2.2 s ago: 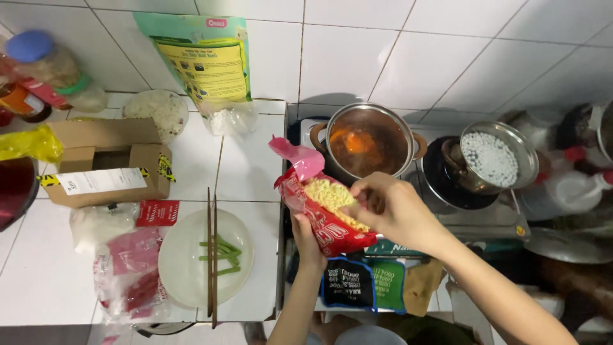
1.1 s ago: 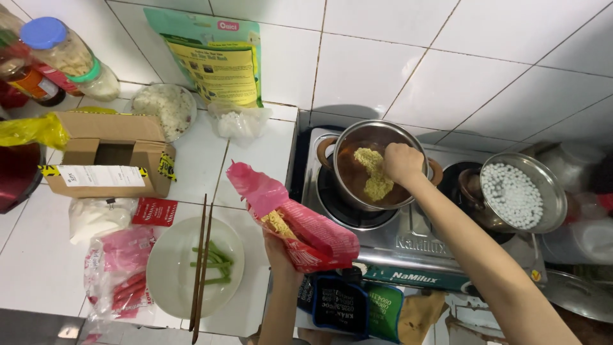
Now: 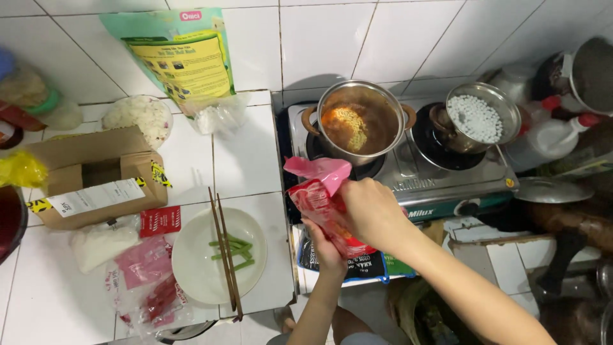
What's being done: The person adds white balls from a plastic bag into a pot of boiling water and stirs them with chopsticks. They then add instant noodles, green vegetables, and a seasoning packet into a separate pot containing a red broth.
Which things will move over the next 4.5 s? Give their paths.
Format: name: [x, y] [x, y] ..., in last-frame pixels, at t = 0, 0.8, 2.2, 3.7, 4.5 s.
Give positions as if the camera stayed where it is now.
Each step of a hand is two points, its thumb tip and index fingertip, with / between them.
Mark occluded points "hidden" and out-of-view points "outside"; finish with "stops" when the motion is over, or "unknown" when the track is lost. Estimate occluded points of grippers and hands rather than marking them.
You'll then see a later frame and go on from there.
red instant noodle wrapper: [321, 206] [324, 169] [347, 81] [403, 81] [413, 117]
large block of instant noodles: [330, 168] [365, 118] hidden [363, 110] [363, 110]
left hand: [303, 223]/[314, 201] [291, 187]/[305, 166] [284, 108]/[274, 91] [368, 64]/[363, 60] [380, 119]/[392, 122]
right hand: [335, 212]/[349, 202] [394, 105]/[395, 98] [419, 91]/[404, 78] [490, 93]/[476, 91] [449, 210]/[465, 144]

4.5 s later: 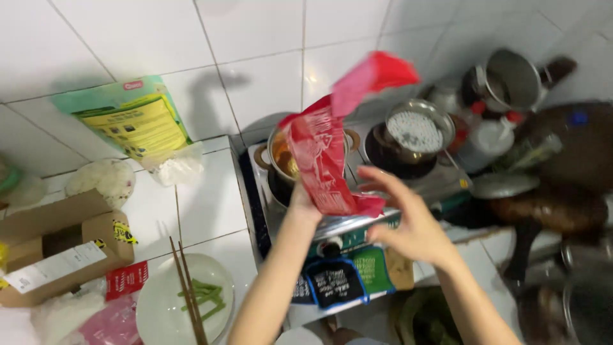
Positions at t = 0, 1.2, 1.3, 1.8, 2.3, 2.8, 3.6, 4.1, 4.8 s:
red instant noodle wrapper: [324, 153] outside [473, 344] outside hidden hidden hidden hidden hidden
white bowl: [185, 302] [185, 302] [185, 302] [185, 302] [176, 284] [177, 274] [287, 105] [289, 102] [203, 175]
pair of wooden chopsticks: [189, 292] [189, 292] [189, 292] [189, 292] [173, 286] [235, 284] [329, 106] [329, 115] [330, 123]
green vegetable stalks: [203, 298] [203, 298] [203, 298] [203, 298] [189, 283] [200, 268] [285, 128] [302, 140] [307, 145]
left hand: [310, 157]/[321, 157] [402, 336]/[403, 329] [389, 336]/[389, 328] outside/[197, 344] [196, 314]/[183, 304] [172, 304]/[158, 280] [275, 97]/[259, 72] [293, 108]/[284, 73] [166, 194]/[158, 194]
right hand: [362, 235]/[363, 171] outside outside [312, 308]/[307, 299] [194, 293]/[183, 288] [251, 269]/[240, 269] [314, 96]/[312, 105] [318, 102]/[321, 112] [325, 94]/[309, 110]

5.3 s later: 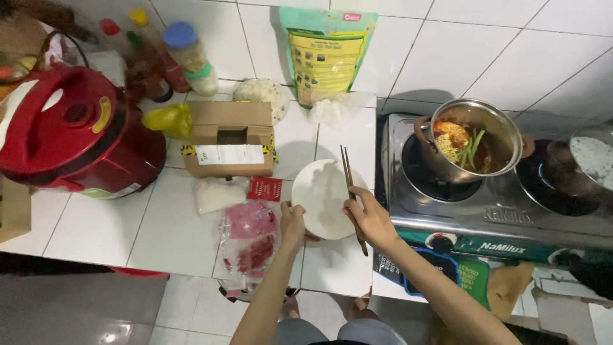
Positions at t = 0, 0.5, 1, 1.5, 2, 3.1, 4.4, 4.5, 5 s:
white bowl: [329, 198] [333, 207] [331, 216] stops
pair of wooden chopsticks: [353, 200] [344, 206] [341, 196] stops
small red seasoning packet: [264, 189] [264, 189] [264, 189] [256, 195] [244, 193] [295, 226] [473, 189] [493, 170] [536, 129]
left hand: [301, 207]/[297, 203] [301, 215]/[301, 210] [271, 228]/[264, 216] [209, 232]/[212, 223] [226, 190]/[231, 176] [293, 211]/[302, 207] [481, 159]/[472, 162] [505, 140]/[494, 142] [540, 109]/[518, 108]
right hand: [344, 210]/[348, 202] [348, 226]/[337, 212] [273, 200]/[271, 195] [272, 196]/[276, 188] [255, 204]/[258, 201] [307, 215]/[301, 206] [482, 198]/[487, 191] [503, 181]/[512, 172] [549, 144]/[553, 128]

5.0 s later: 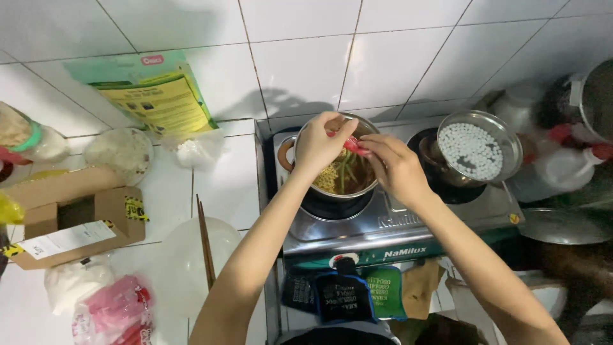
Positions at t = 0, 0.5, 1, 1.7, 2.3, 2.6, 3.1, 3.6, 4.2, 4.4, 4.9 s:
small red seasoning packet: [351, 145] [362, 116] [358, 118] [359, 118] [360, 119] [360, 122] [361, 122] [358, 131] [353, 133] stops
left hand: [355, 121]/[342, 119] [349, 122]/[348, 115] [344, 120]/[341, 120] [354, 134]/[342, 117] [351, 123]/[344, 124] [349, 128]/[345, 127] [351, 136]/[342, 120] [342, 139]/[341, 124] [338, 137]/[339, 131] [342, 141]/[337, 132] [337, 142]/[338, 129]
right hand: [367, 158]/[363, 143] [370, 119]/[368, 122] [364, 126]/[364, 121] [363, 125]/[364, 127] [364, 123]/[365, 130] [362, 123]/[362, 130] [360, 132]/[366, 127] [357, 136]/[357, 129] [357, 137]/[353, 131] [357, 139]/[354, 131] [356, 140]/[347, 130]

